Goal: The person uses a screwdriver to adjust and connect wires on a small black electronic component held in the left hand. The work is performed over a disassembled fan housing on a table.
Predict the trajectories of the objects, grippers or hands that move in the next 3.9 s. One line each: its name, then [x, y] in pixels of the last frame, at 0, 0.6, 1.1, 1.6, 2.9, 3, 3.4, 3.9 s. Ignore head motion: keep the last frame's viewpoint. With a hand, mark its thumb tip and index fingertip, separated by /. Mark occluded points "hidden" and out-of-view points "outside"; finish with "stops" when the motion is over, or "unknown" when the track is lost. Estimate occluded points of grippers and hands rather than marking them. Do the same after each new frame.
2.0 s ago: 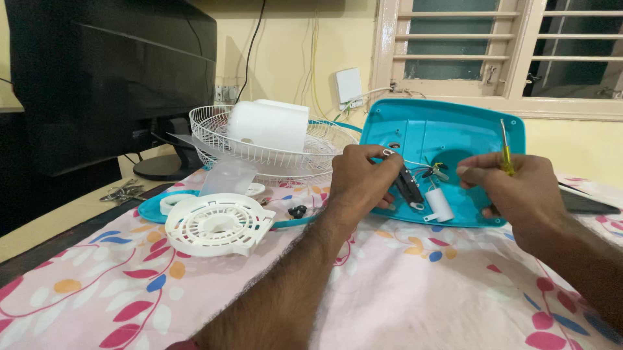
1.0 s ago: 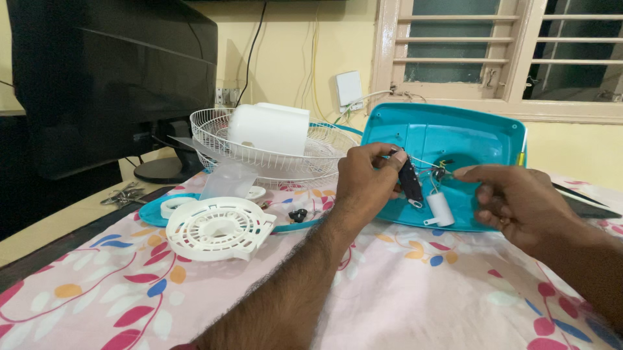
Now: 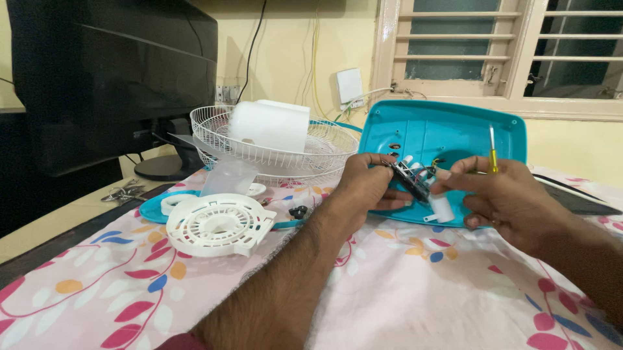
yellow-handled screwdriver: [494, 160] [486, 166] [484, 167] [473, 177] [516, 152] [528, 151] [472, 178] [488, 172]
black fan switch block: [410, 181] [408, 182] [410, 179] [409, 178] [408, 189] [407, 187] [402, 176] [404, 168]
thin green wire: [435, 174] [432, 181] hidden hidden [461, 184] [461, 184] [463, 182] [465, 178]
left hand: [387, 174]/[395, 166] [387, 176]/[398, 163] [393, 160]/[394, 160] [391, 158]/[396, 159] [390, 161]/[390, 162] [387, 159]/[388, 165] [387, 148]/[388, 152] [388, 143]/[388, 146]
right hand: [449, 176]/[457, 183] [435, 180]/[443, 191] [436, 184]/[440, 180] [434, 192]/[434, 192] [465, 164]/[472, 169] [473, 163]/[480, 164] [441, 205]/[448, 194] [462, 206]/[467, 184]

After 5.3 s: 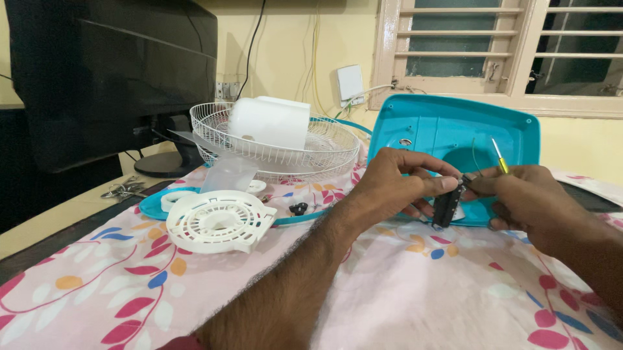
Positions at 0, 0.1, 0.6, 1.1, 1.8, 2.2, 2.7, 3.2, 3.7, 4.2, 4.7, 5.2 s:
yellow-handled screwdriver: [502, 163] [512, 162] [507, 165] [523, 163] [506, 162] [477, 171] [484, 166] [489, 163] [481, 165] [474, 168] [474, 170] [495, 162]
black fan switch block: [448, 203] [446, 204] [430, 190] [416, 178] [417, 176] [415, 193] [428, 209] [421, 203] [421, 207] [423, 208] stops
thin green wire: [474, 156] [474, 156] [474, 156] [474, 156] [444, 175] [431, 184] [437, 182] stops
left hand: [453, 184]/[455, 177] [453, 182]/[455, 177] [425, 161]/[428, 160] [396, 150]/[403, 152] [398, 147]/[405, 154] [397, 171]/[393, 162] [444, 195]/[428, 182] [425, 176]/[418, 180] [432, 184]/[429, 181] [443, 182]/[431, 191] [443, 191]/[423, 202] [435, 167]/[438, 180]
right hand: [472, 181]/[468, 187] [477, 180]/[469, 185] [482, 176]/[470, 187] [480, 160]/[473, 162] [472, 160]/[442, 158] [439, 187]/[438, 189] [444, 175]/[444, 184] [449, 172]/[448, 181] [443, 180]/[444, 185] [442, 177]/[439, 189] [440, 188]/[441, 189] [447, 179]/[447, 180]

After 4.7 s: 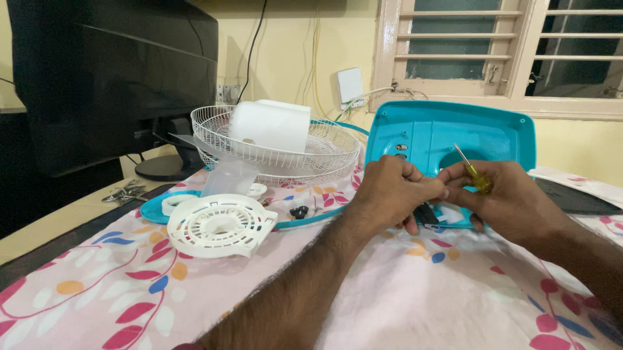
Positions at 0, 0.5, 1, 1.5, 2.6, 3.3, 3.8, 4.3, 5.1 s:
yellow-handled screwdriver: [472, 172] [493, 165] [487, 167] [477, 172] [493, 163] [486, 166] [487, 167] [482, 172] [485, 179]
black fan switch block: [423, 211] [425, 207] [427, 213] [426, 214] [426, 207] [429, 214] [426, 211] [424, 207] [420, 193]
left hand: [441, 193]/[421, 204] [434, 169]/[436, 182] [430, 181]/[427, 176] [439, 199]/[424, 190] [436, 174]/[434, 185] [434, 186]/[426, 178] [433, 180]/[431, 186] [434, 176]/[429, 181] [412, 179]/[404, 195]
right hand: [438, 191]/[439, 191] [446, 181]/[445, 182] [444, 183]/[445, 187] [441, 192]/[439, 190] [450, 184]/[448, 181] [444, 185]/[445, 183] [445, 191]/[445, 183] [443, 190]/[446, 186] [449, 192]/[449, 185]

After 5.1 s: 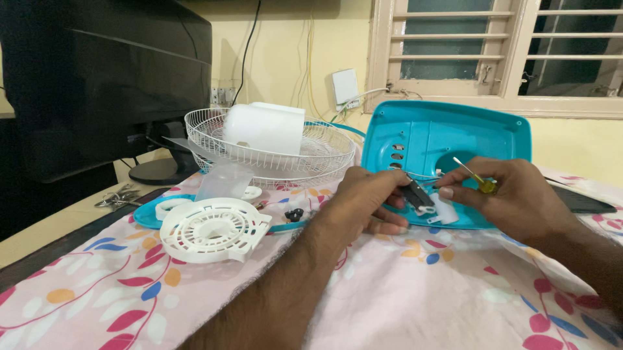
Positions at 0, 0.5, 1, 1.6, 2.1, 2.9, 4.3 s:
yellow-handled screwdriver: [479, 180] [470, 186] [472, 179] [470, 179] [469, 181] [468, 182] [464, 183]
left hand: [406, 180]/[398, 196] [407, 177]/[410, 198] [410, 177]/[412, 197] [411, 178]/[413, 198] [410, 178]/[412, 198] [413, 177]/[415, 196] [421, 190]/[418, 202]

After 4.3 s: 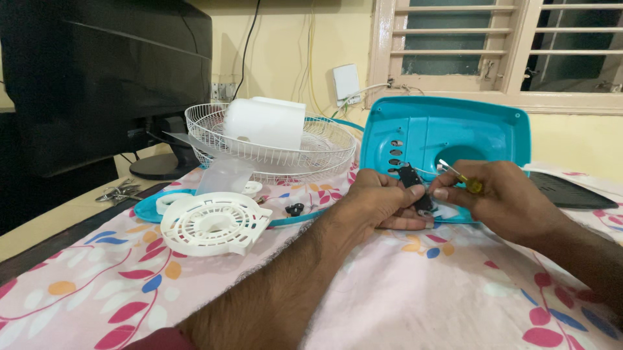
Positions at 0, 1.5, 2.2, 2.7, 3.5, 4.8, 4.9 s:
yellow-handled screwdriver: [465, 180] [476, 164] [478, 164] [468, 167] [471, 167] [469, 158] [464, 161]
left hand: [423, 186]/[419, 199] [419, 180]/[419, 192] [419, 182]/[416, 194] [419, 182]/[414, 190] [418, 178]/[412, 186] [419, 178]/[412, 178] [418, 179]/[411, 179]
right hand: [435, 194]/[437, 191] [430, 184]/[429, 185] [433, 190]/[432, 186] [428, 189]/[426, 190] [431, 185]/[429, 185] [436, 183]/[452, 157] [437, 181]/[448, 156]

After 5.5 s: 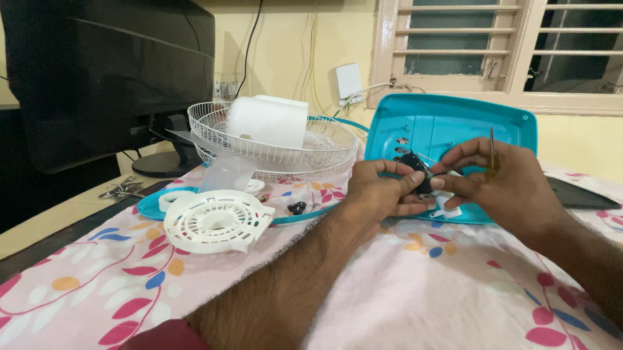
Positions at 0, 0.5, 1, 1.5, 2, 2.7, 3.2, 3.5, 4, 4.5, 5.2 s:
yellow-handled screwdriver: [492, 161] [480, 165] [484, 165] [486, 163] [489, 160] [489, 163] [487, 164] [487, 162] [498, 172] [502, 170] [493, 163]
black fan switch block: [418, 173] [417, 172] [418, 173] [419, 172] [420, 173] [419, 170] [422, 170] [422, 170] [425, 168] [422, 166] [418, 156]
thin green wire: [433, 180] [433, 180] [433, 180] [433, 177] [434, 179] [435, 178] [434, 177] [435, 178] [439, 175] [437, 176] [432, 167]
left hand: [419, 175]/[413, 176] [419, 175]/[411, 175] [420, 175]/[410, 174] [421, 176]/[412, 174] [420, 176]/[410, 175] [420, 175]/[408, 172] [423, 176]/[409, 173] [423, 175]/[409, 172] [425, 175]/[410, 172] [426, 172]/[408, 170] [431, 166]/[422, 166]
right hand: [441, 181]/[446, 166] [440, 188]/[442, 180] [437, 184]/[441, 181] [433, 179]/[439, 188] [438, 182]/[438, 188] [441, 179]/[439, 184] [435, 177]/[442, 192] [439, 180]/[439, 187] [443, 177]/[443, 190] [447, 180]/[444, 187] [442, 177]/[443, 175]

